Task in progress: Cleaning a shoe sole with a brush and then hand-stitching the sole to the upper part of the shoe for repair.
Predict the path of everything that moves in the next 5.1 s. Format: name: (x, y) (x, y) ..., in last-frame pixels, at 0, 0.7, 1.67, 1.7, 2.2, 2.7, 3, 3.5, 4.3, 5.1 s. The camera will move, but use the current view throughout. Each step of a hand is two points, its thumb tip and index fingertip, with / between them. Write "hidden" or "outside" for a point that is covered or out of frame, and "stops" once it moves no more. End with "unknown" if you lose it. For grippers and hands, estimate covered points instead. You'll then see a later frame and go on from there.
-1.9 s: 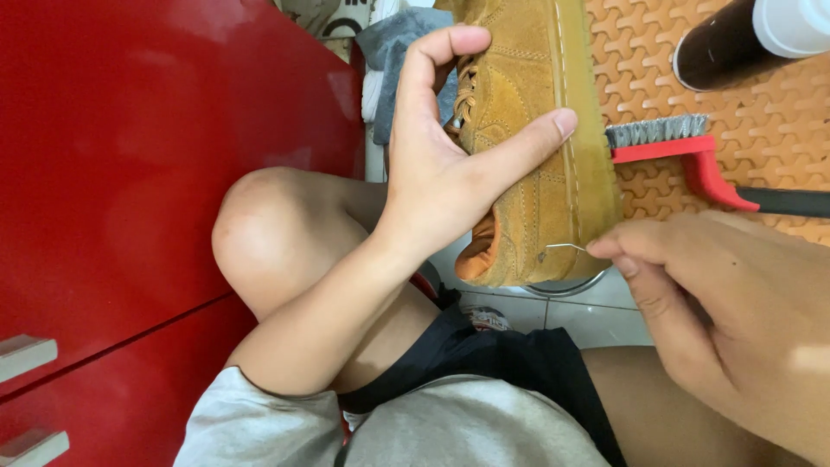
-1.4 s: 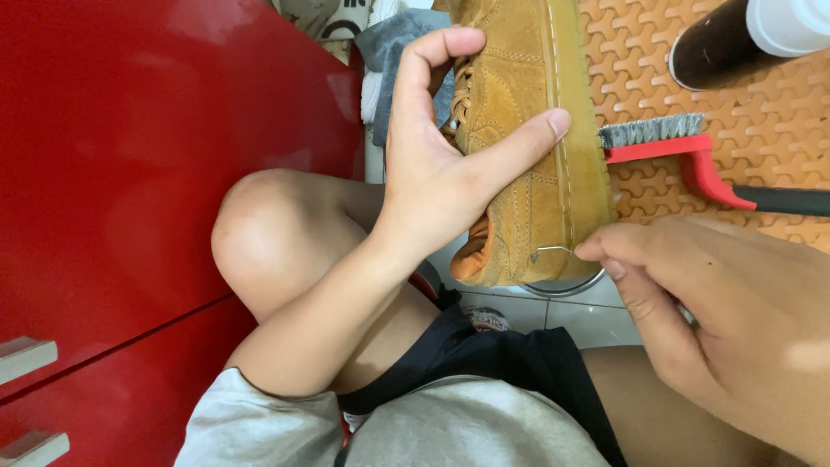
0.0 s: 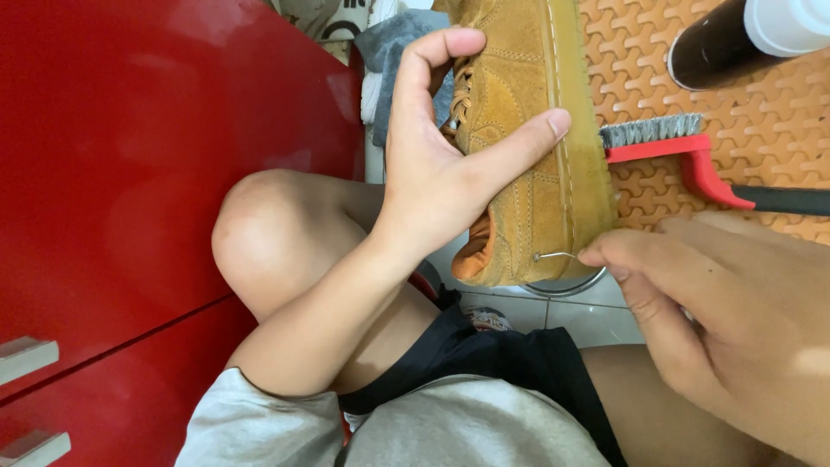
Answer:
tan suede shoe: (529, 123) (530, 123) (533, 122) (534, 122) (524, 111) (540, 103) (546, 101) (549, 91) (439, 11) (536, 106)
thin metal hook pick: (578, 256) (577, 266) (637, 234) (635, 237) (647, 217) (692, 204) (788, 171) outside (766, 138) (766, 138)
red scrub brush: (698, 157) (698, 157) (698, 157) (698, 157) (698, 157) (698, 157) (698, 157) (698, 157) (702, 156) (727, 257)
left hand: (552, 122)/(475, 48) (550, 121)/(474, 47) (552, 124)/(478, 46) (553, 123)/(478, 45) (556, 121)/(481, 49) (565, 74)/(516, 21) (598, 92)/(550, 11) (598, 121)/outside outside (395, 100)/(572, 100)
right hand: (626, 266)/(595, 250) (630, 266)/(593, 255) (689, 236)/(644, 227) (688, 244)/(649, 227) (598, 213)/(604, 204) (643, 197)/(638, 168) (790, 164)/(723, 148) outside/(829, 112) (696, 188)/(715, 198) (757, 205)/(812, 164)

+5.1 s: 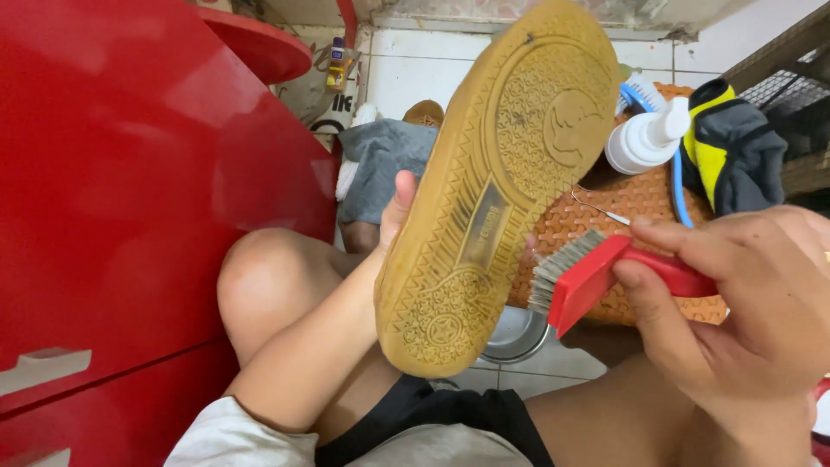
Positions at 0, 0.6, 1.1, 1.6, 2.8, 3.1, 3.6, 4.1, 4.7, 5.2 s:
tan suede shoe: (497, 192) (509, 189) (512, 194) (509, 189) (518, 197) stops
red scrub brush: (610, 270) (573, 278) (569, 287) (590, 275) (601, 271) (605, 273) (590, 275) (598, 253) (588, 263) (572, 282)
left hand: (402, 180)/(518, 191) (448, 181)/(495, 178) (482, 195)/(514, 171) (481, 194)/(509, 169) (506, 209)/(526, 175) (509, 210)/(526, 175) (506, 204)/(520, 176) (505, 207)/(519, 175) (507, 210)/(521, 180) (513, 206)/(525, 175)
right hand: (625, 251)/(647, 229) (576, 255)/(595, 259) (549, 280)/(558, 273) (559, 268)/(576, 275) (590, 276)/(602, 276) (594, 276)/(606, 280) (575, 283)/(582, 283) (588, 251)/(596, 257) (573, 264)/(582, 265) (556, 284)/(557, 287)

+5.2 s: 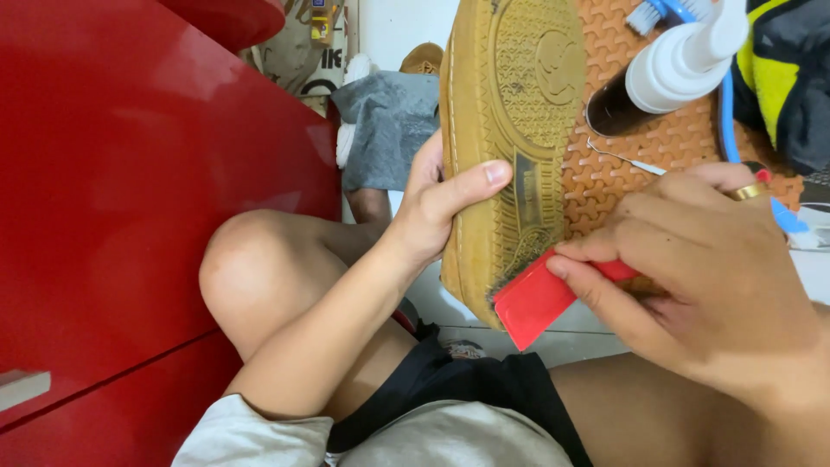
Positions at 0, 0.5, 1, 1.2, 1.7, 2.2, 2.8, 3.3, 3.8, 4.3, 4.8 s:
red scrub brush: (555, 288) (569, 262) (567, 254) (535, 294) (567, 267) (577, 258) (579, 257) (574, 280) (571, 269) (556, 308) (586, 240)
left hand: (501, 169)/(518, 127) (500, 167)/(512, 122) (504, 172)/(515, 124) (503, 173)/(517, 126) (501, 168)/(515, 125) (496, 170)/(513, 124) (493, 166)/(514, 125) (497, 172)/(511, 125) (486, 155)/(508, 119) (494, 165)/(507, 126) (488, 157)/(508, 114)
right hand: (558, 260)/(561, 263) (570, 232)/(589, 234) (571, 220)/(574, 220) (537, 259)/(552, 261) (572, 236)/(587, 243) (577, 233)/(597, 236) (580, 228)/(590, 224) (578, 252)/(592, 254) (577, 239)/(590, 236) (561, 287)/(568, 277) (590, 206)/(603, 212)

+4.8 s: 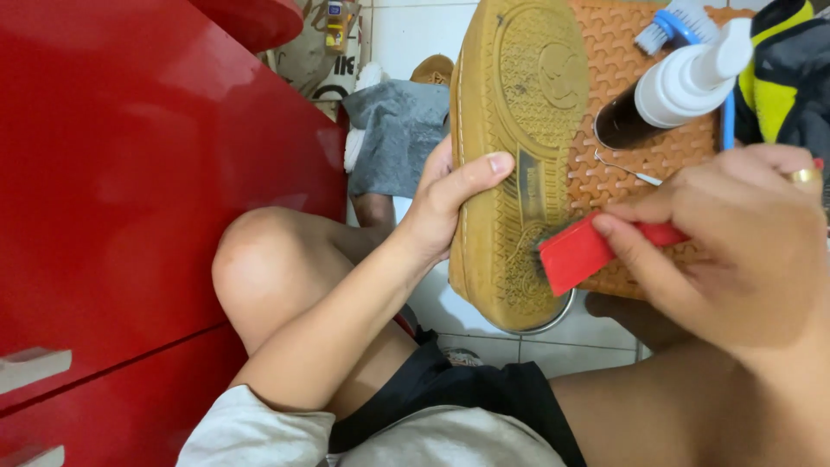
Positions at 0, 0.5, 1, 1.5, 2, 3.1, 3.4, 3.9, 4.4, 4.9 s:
red scrub brush: (594, 246) (542, 294) (586, 237) (562, 273) (579, 258) (641, 217) (624, 215) (605, 221) (602, 216) (608, 221)
right hand: (598, 213)/(611, 220) (544, 262)/(564, 268) (592, 209)/(609, 217) (566, 247)/(578, 253) (584, 231)/(596, 243) (662, 182)/(679, 193) (644, 187)/(659, 186) (617, 192)/(643, 195) (617, 189)/(648, 197) (621, 195)/(640, 193)

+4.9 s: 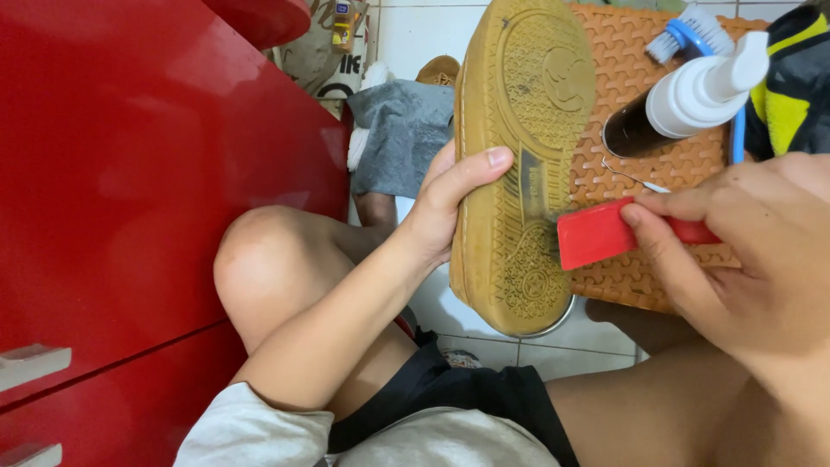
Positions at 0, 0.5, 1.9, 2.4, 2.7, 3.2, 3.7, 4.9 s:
tan suede shoe: (521, 161) (522, 163) (511, 169) (512, 170) (511, 172) (514, 172) (505, 169) (437, 85)
red scrub brush: (615, 231) (598, 269) (566, 285) (545, 291) (548, 273) (578, 238) (550, 283) (602, 280)
left hand: (502, 158)/(531, 124) (508, 166)/(536, 129) (511, 157)/(533, 142) (516, 162)/(526, 145) (516, 163)/(523, 150) (520, 161)/(525, 151) (511, 149)/(522, 138) (408, 113)/(426, 21)
right hand: (629, 206)/(649, 204) (612, 244)/(620, 246) (566, 261)/(583, 262) (550, 266)/(567, 271) (558, 248)/(574, 259) (585, 207)/(605, 220) (561, 255)/(575, 261) (626, 262)/(650, 282)

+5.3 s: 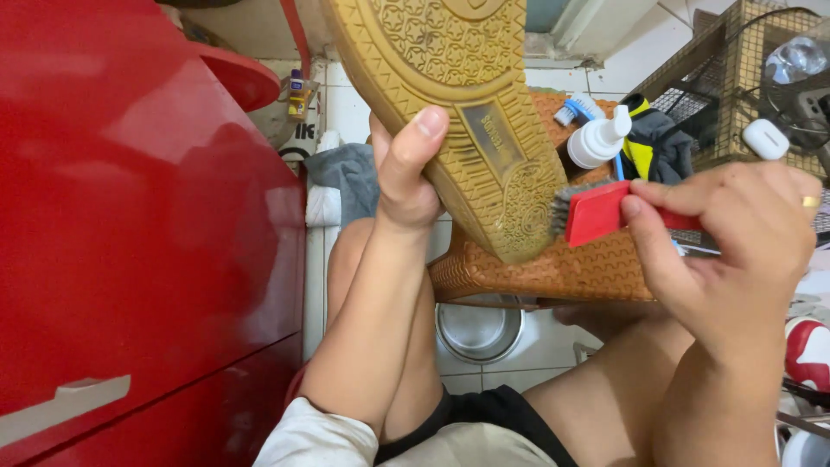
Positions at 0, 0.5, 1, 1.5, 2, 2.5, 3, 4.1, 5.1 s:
tan suede shoe: (464, 104) (487, 106) (511, 115) (537, 130) (558, 139) (554, 147) (546, 156) (544, 152) (528, 146)
red scrub brush: (615, 211) (567, 254) (582, 256) (629, 226) (606, 271) (585, 287) (615, 226) (614, 229) (570, 279)
left hand: (433, 117)/(428, 45) (452, 100)/(452, 48) (491, 108)/(501, 66) (526, 129)/(534, 88) (550, 142)/(553, 106) (550, 155)/(551, 117) (537, 159)/(543, 127) (536, 151)/(543, 118) (522, 145)/(526, 113)
right hand: (634, 186)/(642, 201) (581, 240)/(597, 241) (593, 237)/(617, 243) (645, 202)/(651, 213) (620, 250)/(632, 256) (595, 270)/(601, 268) (630, 200)/(637, 210) (629, 200)/(636, 211) (575, 257)/(584, 257)

